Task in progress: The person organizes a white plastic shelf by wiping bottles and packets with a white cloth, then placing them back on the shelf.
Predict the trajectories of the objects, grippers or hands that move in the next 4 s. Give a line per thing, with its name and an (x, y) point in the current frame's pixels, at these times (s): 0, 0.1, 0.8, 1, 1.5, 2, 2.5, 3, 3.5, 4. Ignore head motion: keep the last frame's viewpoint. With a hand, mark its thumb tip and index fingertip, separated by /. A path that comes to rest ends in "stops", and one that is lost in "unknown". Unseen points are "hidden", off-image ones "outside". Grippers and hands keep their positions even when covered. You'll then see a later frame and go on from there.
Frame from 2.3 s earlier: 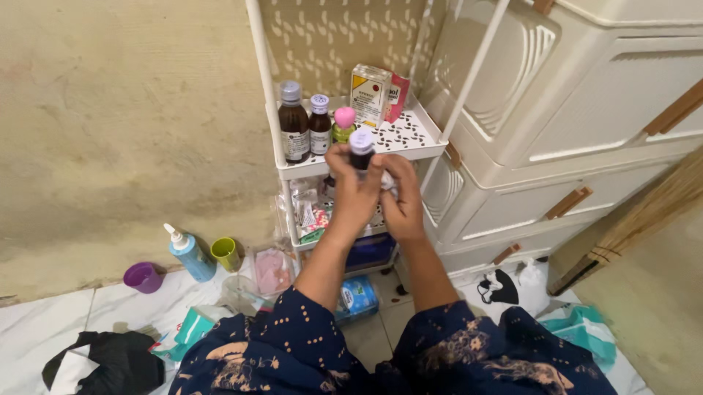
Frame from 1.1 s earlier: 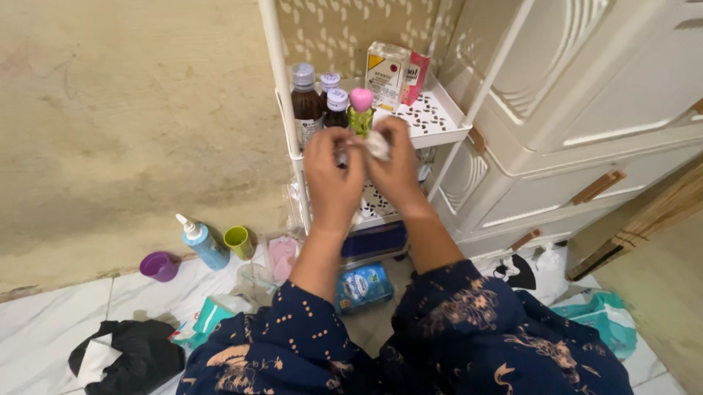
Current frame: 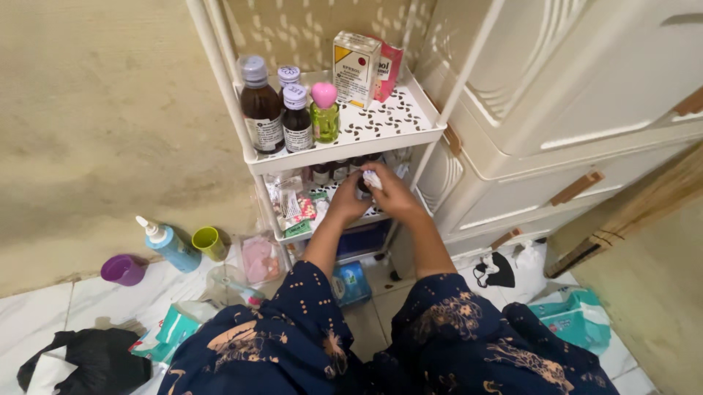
brown bottle with lavender cap and green-white label: (366, 185) (375, 184) (363, 174) (388, 192) (366, 188) (399, 249) (393, 214) (391, 220) (410, 231) (402, 198)
crumpled white cloth: (372, 179) (383, 175) (383, 157) (377, 165) (363, 183) (439, 195) (492, 167) (419, 186) (437, 192) (438, 153)
left hand: (373, 198)/(365, 170) (381, 202)/(378, 168) (380, 199)/(352, 149) (389, 221)/(376, 170) (373, 215)/(355, 163) (368, 240)/(418, 221) (398, 241)/(393, 185) (397, 229)/(418, 205) (402, 244)/(420, 216) (407, 222)/(396, 176)
right hand: (368, 185)/(366, 167) (375, 182)/(375, 165) (376, 214)/(392, 165) (387, 195)/(392, 143) (362, 222)/(379, 179) (469, 207)/(428, 174) (506, 181)/(501, 141) (434, 203)/(423, 169) (442, 176)/(425, 198) (443, 202)/(455, 152)

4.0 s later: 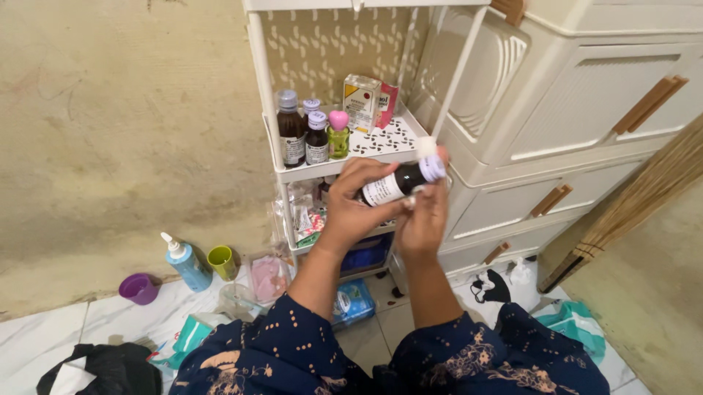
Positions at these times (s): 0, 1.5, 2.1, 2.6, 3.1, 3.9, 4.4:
brown bottle with lavender cap and green-white label: (400, 182) (372, 165) (347, 161) (345, 156) (344, 143) (336, 140) (336, 140)
left hand: (404, 205)/(394, 167) (354, 173)/(364, 154) (341, 154)/(363, 137) (351, 166)/(329, 132) (333, 166)/(330, 137) (327, 160)/(322, 150) (326, 204)/(333, 194)
right hand: (431, 186)/(439, 151) (387, 188)/(393, 155) (367, 198)/(364, 174) (349, 172)/(350, 141) (343, 160)/(354, 134) (350, 190)/(352, 195) (318, 202)/(316, 187)

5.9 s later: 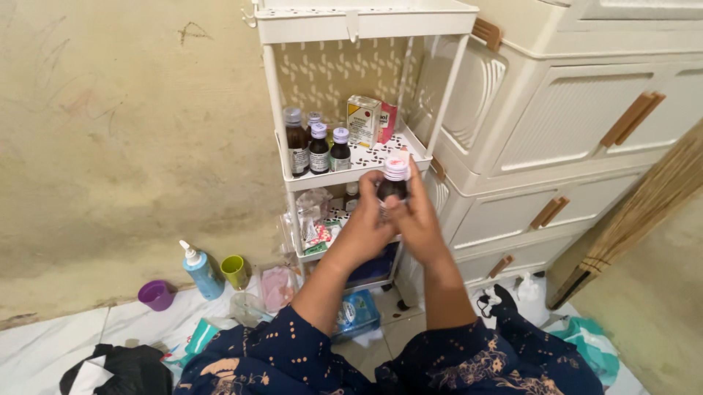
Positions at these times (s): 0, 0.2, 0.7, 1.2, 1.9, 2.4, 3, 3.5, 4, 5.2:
brown bottle with red-printed pale cap: (392, 188) (374, 181) (376, 202) (380, 194) (380, 197) (379, 191) (373, 183) (371, 204) (385, 219) (337, 173)
crumpled white cloth: (400, 157) (384, 151) (387, 166) (391, 180) (412, 180) (417, 178) (379, 177) (392, 196) (385, 188) (365, 180)
left hand: (399, 213)/(379, 174) (385, 205)/(360, 168) (384, 228)/(389, 185) (371, 199)/(382, 177) (355, 178)/(396, 193) (360, 193)/(385, 176) (366, 187)/(369, 177) (352, 181)/(386, 194) (369, 188)/(403, 214) (310, 169)/(334, 145)
right hand: (388, 197)/(405, 155) (362, 205)/(394, 161) (370, 213)/(371, 178) (358, 208)/(395, 165) (401, 204)/(399, 163) (421, 184)/(415, 160) (383, 195)/(385, 171) (394, 198)/(409, 181) (405, 201)/(410, 173) (363, 202)/(371, 178)

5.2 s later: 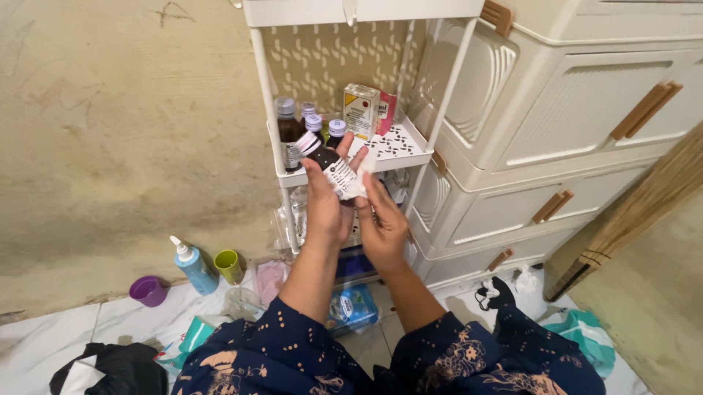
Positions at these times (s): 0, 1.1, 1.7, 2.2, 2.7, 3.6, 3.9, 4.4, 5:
brown bottle with red-printed pale cap: (331, 167) (369, 170) (368, 161) (350, 165) (306, 149) stops
crumpled white cloth: (360, 176) hidden hidden hidden hidden (365, 194) (362, 196) (357, 199) (446, 170)
left hand: (301, 165)/(327, 137) (374, 183)/(365, 148) (375, 188)/(360, 156) (355, 186)/(343, 149) (304, 177)/(299, 149) (349, 202)/(352, 194) (347, 200)/(344, 187) (345, 217)/(335, 184) (386, 189)/(377, 151)
right hand: (359, 199)/(367, 174) (371, 193)/(389, 149) (383, 180)/(393, 145) (375, 179)/(375, 156) (306, 161)/(320, 132) (360, 204)/(357, 195) (343, 206)/(351, 179) (347, 207)/(352, 185) (454, 187)/(459, 178)

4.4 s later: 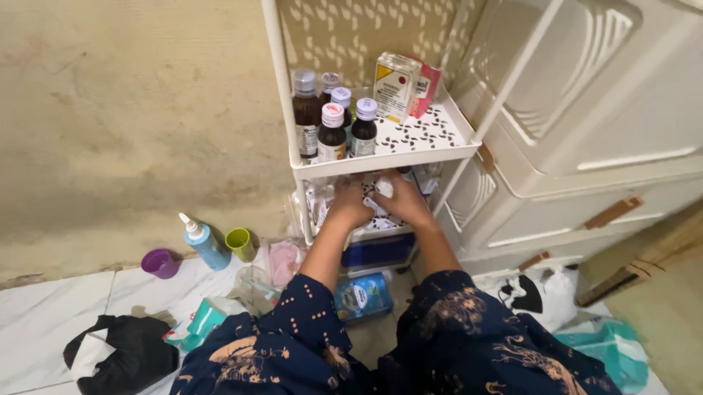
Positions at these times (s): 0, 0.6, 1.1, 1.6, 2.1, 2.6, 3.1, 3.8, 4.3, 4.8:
brown bottle with wide white cap: hidden (428, 183) (440, 186) (416, 186) (399, 168) (394, 186) (406, 184) (420, 191) (396, 173) (463, 209)
crumpled white cloth: (383, 188) (519, 185) (481, 191) (444, 198) (415, 189) (417, 192) (436, 196) (451, 204) (444, 190) (503, 199)
left hand: (369, 207)/(359, 169) (435, 202)/(425, 150) (451, 210)/(436, 161) (382, 181)/(413, 159) (372, 184)/(409, 163) (362, 178)/(394, 171) (420, 193)/(428, 166) (449, 196)/(451, 164) (423, 170)/(402, 148) (478, 223)/(465, 189)
right hand: (372, 196)/(379, 171) (528, 207)/(537, 197) (474, 213)/(472, 163) (445, 219)/(444, 176) (413, 214)/(419, 177) (417, 209)/(416, 170) (431, 210)/(432, 173) (416, 236)/(445, 184) (433, 189)/(430, 179) (534, 197)/(510, 153)

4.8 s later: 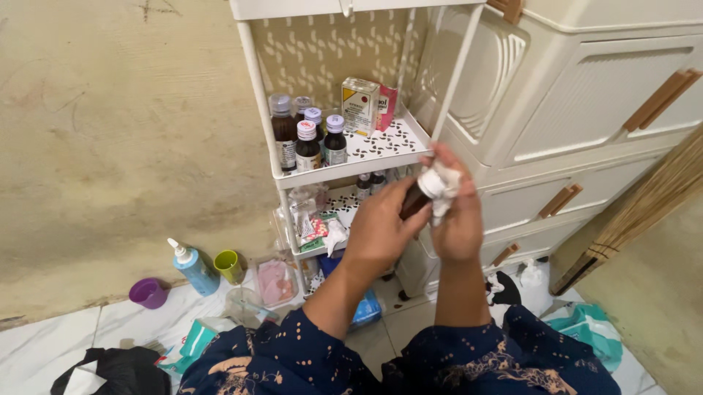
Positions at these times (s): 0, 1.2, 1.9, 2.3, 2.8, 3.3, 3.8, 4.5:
brown bottle with wide white cap: (416, 199) (359, 177) (373, 173) (362, 173) (392, 195) (389, 203) (381, 194) (377, 182)
crumpled white cloth: (445, 187) hidden hidden (378, 191) (388, 183) (398, 175) (410, 165) (429, 160)
left hand: (429, 209)/(417, 183) (377, 178)/(356, 155) (378, 185)/(361, 159) (375, 180)/(367, 162) (397, 196)/(400, 182) (390, 190)/(396, 174) (376, 182)/(388, 170) (373, 177)/(379, 159)
right hand: (467, 182)/(447, 150) (384, 200)/(371, 187) (383, 196)/(367, 178) (387, 191)/(392, 161) (407, 167)/(394, 146) (399, 149)/(394, 162) (421, 142)/(403, 148) (429, 154)/(424, 132)

